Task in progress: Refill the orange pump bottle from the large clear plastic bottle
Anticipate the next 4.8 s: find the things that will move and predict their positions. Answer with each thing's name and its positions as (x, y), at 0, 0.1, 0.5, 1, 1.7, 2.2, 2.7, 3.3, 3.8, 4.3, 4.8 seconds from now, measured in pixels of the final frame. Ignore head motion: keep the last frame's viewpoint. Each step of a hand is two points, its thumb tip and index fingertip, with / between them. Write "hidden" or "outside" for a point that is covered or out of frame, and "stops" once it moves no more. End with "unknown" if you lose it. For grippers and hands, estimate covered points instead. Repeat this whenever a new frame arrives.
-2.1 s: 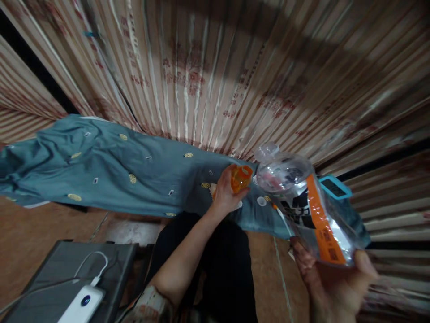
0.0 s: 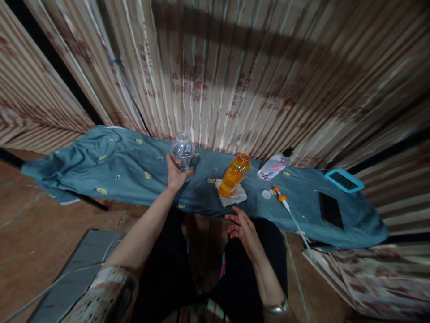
orange pump head with tube: (283, 199) (283, 199) (283, 199) (282, 199) outside (296, 128) (249, 156) stops
right hand: (236, 213)/(231, 209) (241, 213)/(238, 208) (275, 202)/(280, 198) (280, 201)/(286, 200) outside/(418, 125) (278, 133)/(280, 133) (247, 160)/(248, 149) (245, 159)/(241, 155) (244, 161)/(241, 157) (242, 158)/(247, 156) (242, 158)/(244, 155)

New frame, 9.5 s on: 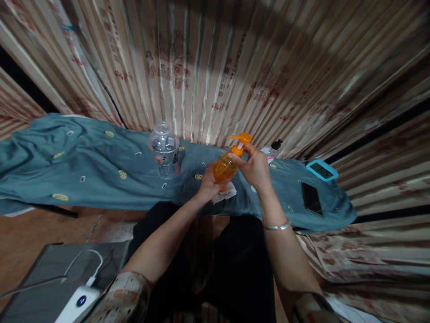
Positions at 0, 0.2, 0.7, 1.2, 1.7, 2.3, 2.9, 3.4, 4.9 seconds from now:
orange pump head with tube: (237, 150) (236, 151) (237, 150) (237, 150) (237, 152) (237, 152) (236, 150) (236, 149) (234, 141)
white tissue: (225, 192) (225, 192) (225, 192) (225, 192) (225, 192) (225, 192) (225, 192) (225, 192) (237, 157)
right hand: (227, 153)/(233, 150) (225, 154)/(235, 148) (227, 152)/(232, 151) (228, 152)/(233, 144) (226, 153)/(234, 146) (226, 153)/(234, 147) (226, 150)/(232, 152) (239, 171)/(243, 168) (235, 153)/(237, 148)

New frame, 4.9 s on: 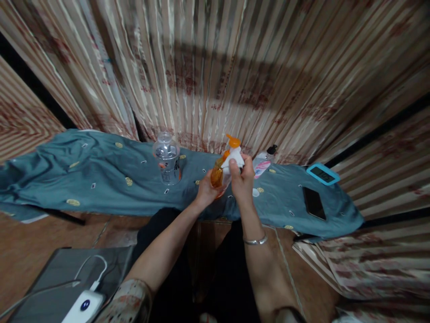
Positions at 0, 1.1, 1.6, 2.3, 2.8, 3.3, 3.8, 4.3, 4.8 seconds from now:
orange pump head with tube: (231, 147) hidden hidden (232, 154) (232, 148) (237, 150) (235, 153) stops
white tissue: (233, 161) (226, 161) (224, 177) (245, 170) (232, 155) (233, 165) (236, 186) (218, 161) hidden
right hand: (230, 157)/(233, 153) (211, 162)/(234, 148) (209, 187)/(223, 171) (246, 171)/(247, 162) (226, 154)/(235, 141) (215, 179)/(223, 162) (231, 191)/(236, 181) (229, 142)/(226, 142) unknown

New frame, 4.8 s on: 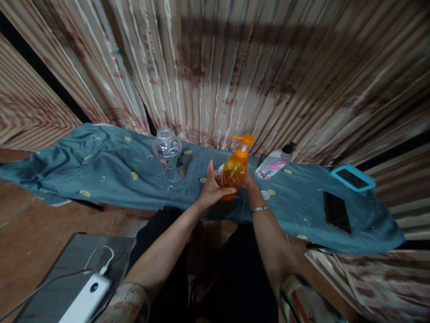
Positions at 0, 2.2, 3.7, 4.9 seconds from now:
orange bottle: (234, 173) (226, 180) (200, 171) (218, 179)
orange pump head with tube: (243, 152) (235, 160) (210, 148) (235, 156)
white tissue: hidden (216, 168) (229, 197) (229, 197)
left hand: (236, 191)/(214, 160) (239, 194)/(212, 164) (224, 180)/(204, 156) (239, 189)/(218, 154)

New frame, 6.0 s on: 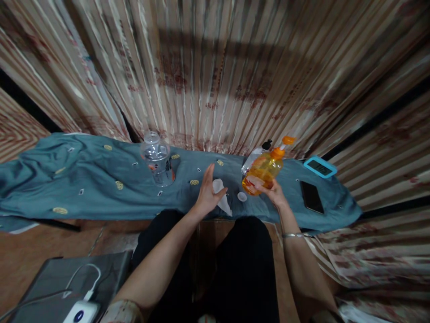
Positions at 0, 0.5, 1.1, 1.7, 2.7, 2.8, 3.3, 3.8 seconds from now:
large clear plastic bottle: (157, 161) (157, 161) (157, 161) (165, 155) (188, 168) stops
small white bottle cap: (242, 196) (242, 196) (242, 199) (205, 184) (199, 168) stops
left hand: (225, 188)/(215, 165) (212, 182)/(204, 164) (176, 171)/(129, 145) (176, 163)/(147, 149) (193, 178)/(189, 155) stops
right hand: (257, 177)/(258, 174) (258, 173)/(257, 173) (239, 196)/(243, 191) (207, 186)/(211, 178) (208, 171)/(210, 161) (209, 170)/(211, 161) (207, 167)/(213, 167) (204, 166)/(210, 160)

